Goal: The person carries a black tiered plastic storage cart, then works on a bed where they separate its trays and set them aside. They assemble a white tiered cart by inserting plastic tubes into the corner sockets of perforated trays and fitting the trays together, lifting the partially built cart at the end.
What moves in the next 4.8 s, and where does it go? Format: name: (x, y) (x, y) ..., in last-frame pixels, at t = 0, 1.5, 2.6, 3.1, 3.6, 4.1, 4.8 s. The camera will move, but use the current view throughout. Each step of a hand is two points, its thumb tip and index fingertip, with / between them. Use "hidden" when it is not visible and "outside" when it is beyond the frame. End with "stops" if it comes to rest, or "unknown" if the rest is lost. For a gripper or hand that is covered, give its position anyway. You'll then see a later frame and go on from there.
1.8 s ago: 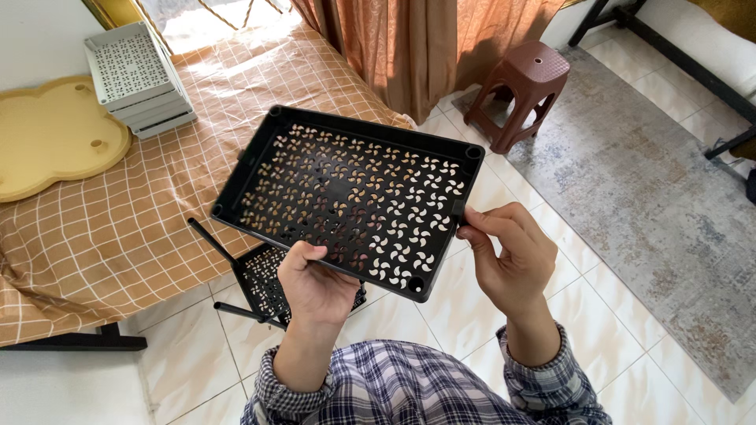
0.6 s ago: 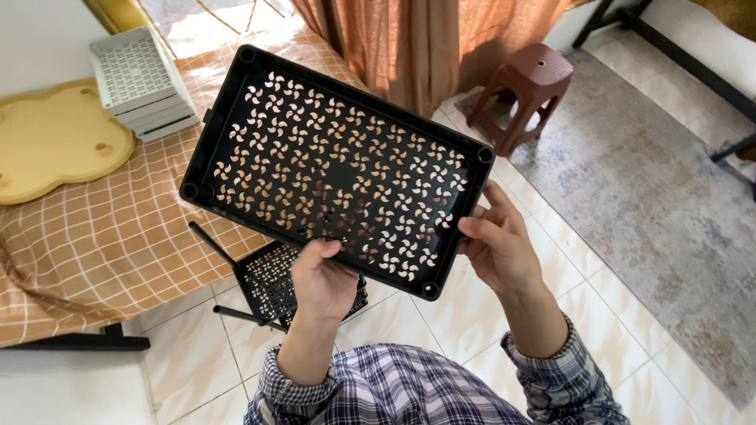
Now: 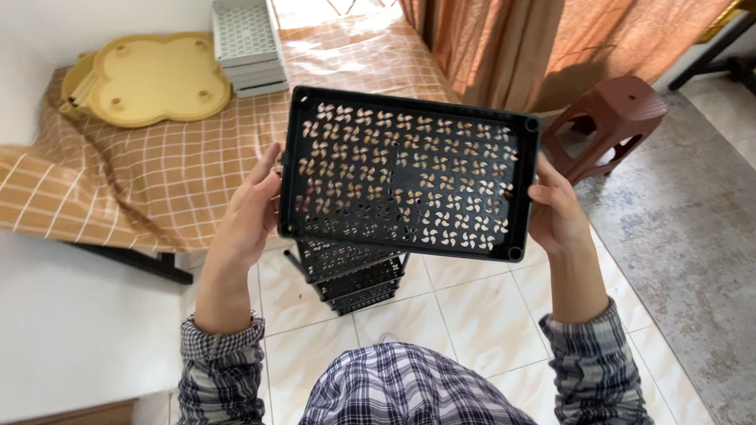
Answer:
black perforated tray: (408, 175) (385, 216) (359, 195) (365, 209) (375, 192) (379, 183) (385, 177)
left hand: (270, 176)/(278, 149) (263, 230)/(275, 240) (269, 229)/(255, 198) (282, 247)/(265, 217) (294, 230)/(280, 202) (325, 269)/(321, 248) (330, 254)/(330, 249)
right hand: (532, 190)/(518, 145) (486, 194)/(478, 194) (445, 188)/(438, 154) (446, 195)/(438, 163) (369, 245)/(353, 211) (346, 247)/(346, 238) (349, 239)/(345, 229)

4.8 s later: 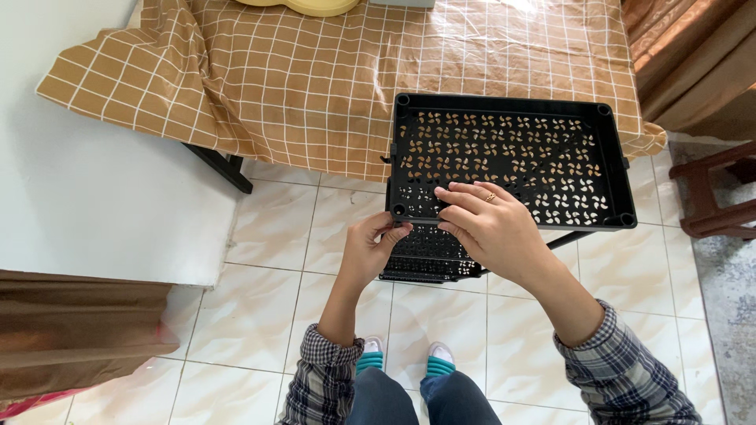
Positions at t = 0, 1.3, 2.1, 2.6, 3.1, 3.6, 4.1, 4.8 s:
black perforated tray: (506, 163) (522, 162) (479, 167) (435, 162) (420, 163) (418, 166) (399, 169) (403, 192)
black tiered storage cart: (431, 250) (453, 250) (451, 248) (405, 241) (391, 241) (409, 239) (437, 260) (439, 253)
left hand: (406, 228)/(407, 221) (398, 207)/(409, 229) (370, 212)/(334, 169) (515, 233)/(523, 211) (499, 234)/(505, 218) (536, 218)/(519, 185) (526, 219)/(517, 180) (496, 153)/(494, 120)
right hand: (443, 225)/(442, 211) (415, 228)/(437, 207) (596, 195)/(607, 181) (539, 228)/(544, 222) (526, 230)/(530, 223) (558, 233)/(519, 205) (538, 219)/(507, 199) (545, 177)/(530, 162)

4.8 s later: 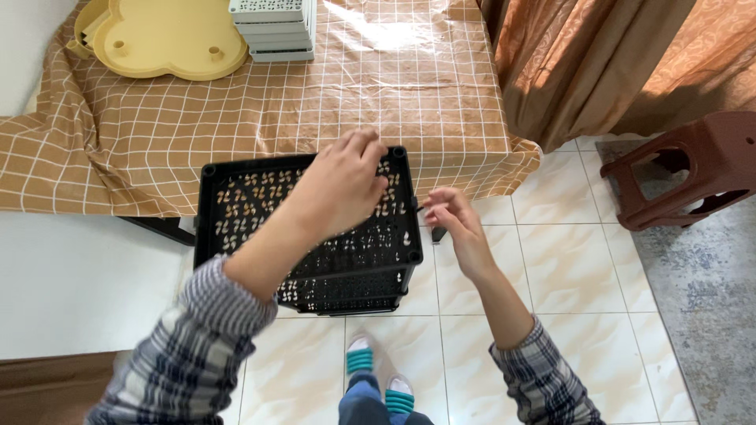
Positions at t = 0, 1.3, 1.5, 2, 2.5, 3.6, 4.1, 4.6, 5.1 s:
black perforated tray: (310, 230) (318, 263) (320, 267) (323, 269) (326, 263) (390, 239) (408, 255) (407, 262) (410, 265)
black tiered storage cart: (343, 287) (333, 275) (334, 278) (337, 271) (339, 261) (355, 263) (356, 266) (356, 270) (350, 270)
left hand: (382, 183)/(378, 152) (401, 193)/(390, 189) (403, 195)/(391, 193) (411, 185)/(403, 197) (414, 182)/(404, 196) (312, 211)/(312, 179) (338, 216)/(336, 198) (312, 220)/(327, 209) (304, 198)/(345, 204)
right hand: (436, 199)/(425, 186) (412, 200)/(412, 183) (405, 208)/(408, 188) (425, 176)/(404, 175) (420, 167)/(409, 161) (308, 183)/(307, 172) (322, 190)/(322, 186) (320, 194)/(332, 193) (316, 194)/(340, 207)

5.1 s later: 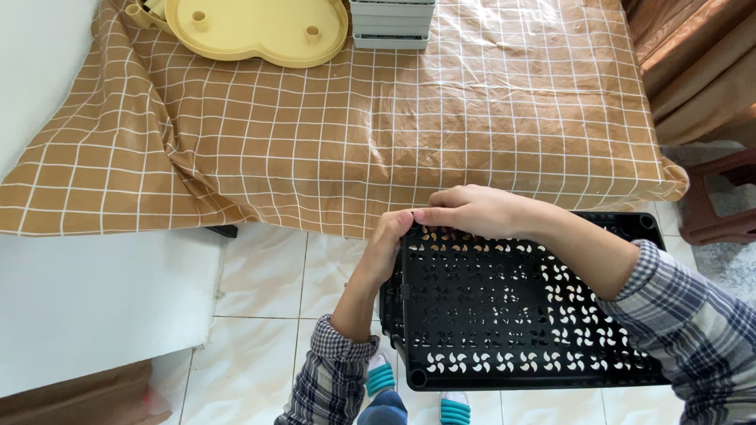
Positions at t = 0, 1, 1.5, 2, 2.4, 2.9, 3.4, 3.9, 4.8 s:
black perforated tray: (534, 301) (501, 287) (478, 272) (470, 230) (453, 238) (316, 244) (131, 263) (60, 260) (43, 251)
black tiered storage cart: (470, 305) (468, 301) (470, 293) (457, 291) (445, 308) (328, 326) (178, 318) (131, 293) (120, 274)
left hand: (401, 212)/(436, 218) (373, 197)/(373, 173) (415, 226)/(374, 180) (361, 220)/(349, 199) (334, 256)/(332, 234) (200, 314)/(202, 284) (56, 372)/(53, 342) (26, 381)/(21, 363) (34, 376)/(21, 371)
right hand: (420, 211)/(432, 221) (547, 197)/(556, 153) (529, 242)/(571, 186) (577, 223)/(568, 192) (557, 210)/(539, 180) (434, 171)/(410, 142) (250, 154)/(226, 134) (145, 146)/(124, 136) (106, 145)/(87, 143)

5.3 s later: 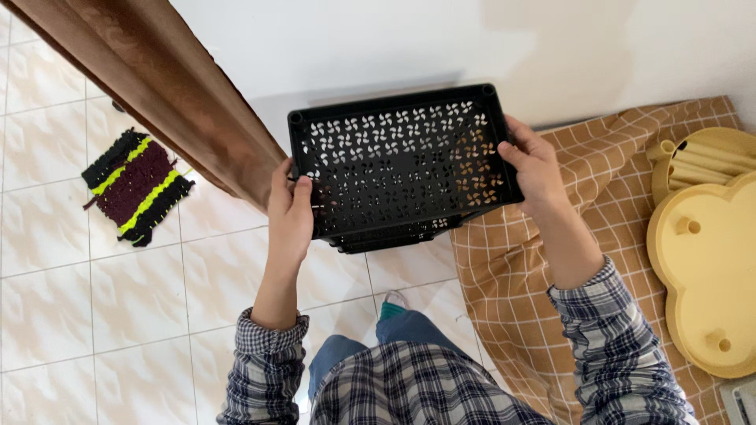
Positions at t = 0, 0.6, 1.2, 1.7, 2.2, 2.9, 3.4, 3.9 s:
black perforated tray: (402, 163) (370, 186) (328, 190) (392, 171) (393, 148) (394, 155) stops
black tiered storage cart: (392, 210) (366, 239) (336, 233) (382, 225) (387, 215) stops
left hand: (304, 176)/(297, 156) (260, 190)/(262, 169) (242, 179)/(239, 155) (306, 162)/(305, 139) (301, 151)/(296, 126) (314, 175)/(284, 144) (441, 288)/(449, 246) (559, 393)/(595, 372)
right hand: (500, 145)/(498, 116) (488, 153)/(483, 121) (444, 148)/(440, 115) (497, 140)/(494, 110) (503, 128)/(493, 104) (503, 171)/(526, 132) (513, 317)/(541, 285) outside

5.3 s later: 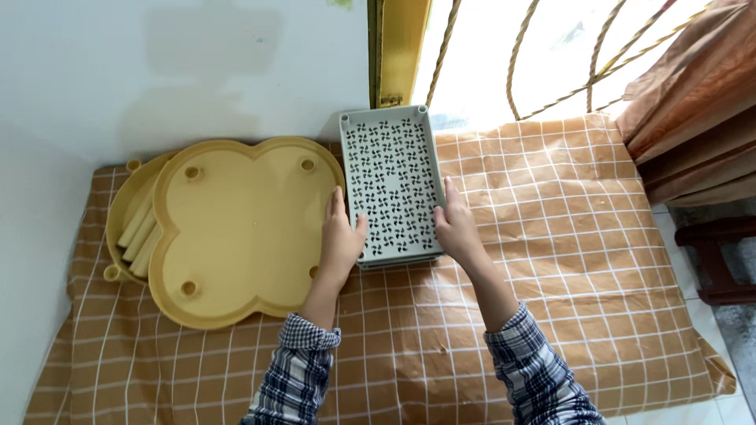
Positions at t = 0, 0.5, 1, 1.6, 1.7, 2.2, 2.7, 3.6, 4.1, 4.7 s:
white perforated tray: (392, 183) (392, 189) (451, 195) (500, 231) (498, 235) (494, 248) (502, 253) (524, 270) (550, 275) (550, 275)
left hand: (363, 208)/(336, 179) (356, 229)/(342, 195) (395, 241)/(379, 204) (444, 262)/(430, 225) (443, 262)/(430, 227) (441, 287)/(427, 241) (441, 279)/(432, 238) (466, 222)/(480, 217) (444, 215)/(454, 191) (361, 199)/(335, 169)
right hand: (434, 199)/(446, 166) (450, 223)/(444, 179) (504, 237)/(502, 194) (537, 256)/(533, 222) (533, 261)/(528, 227) (528, 271)/(522, 237) (527, 273)/(531, 240) (481, 322)/(492, 292) (482, 271)/(486, 245) (427, 197)/(433, 163)

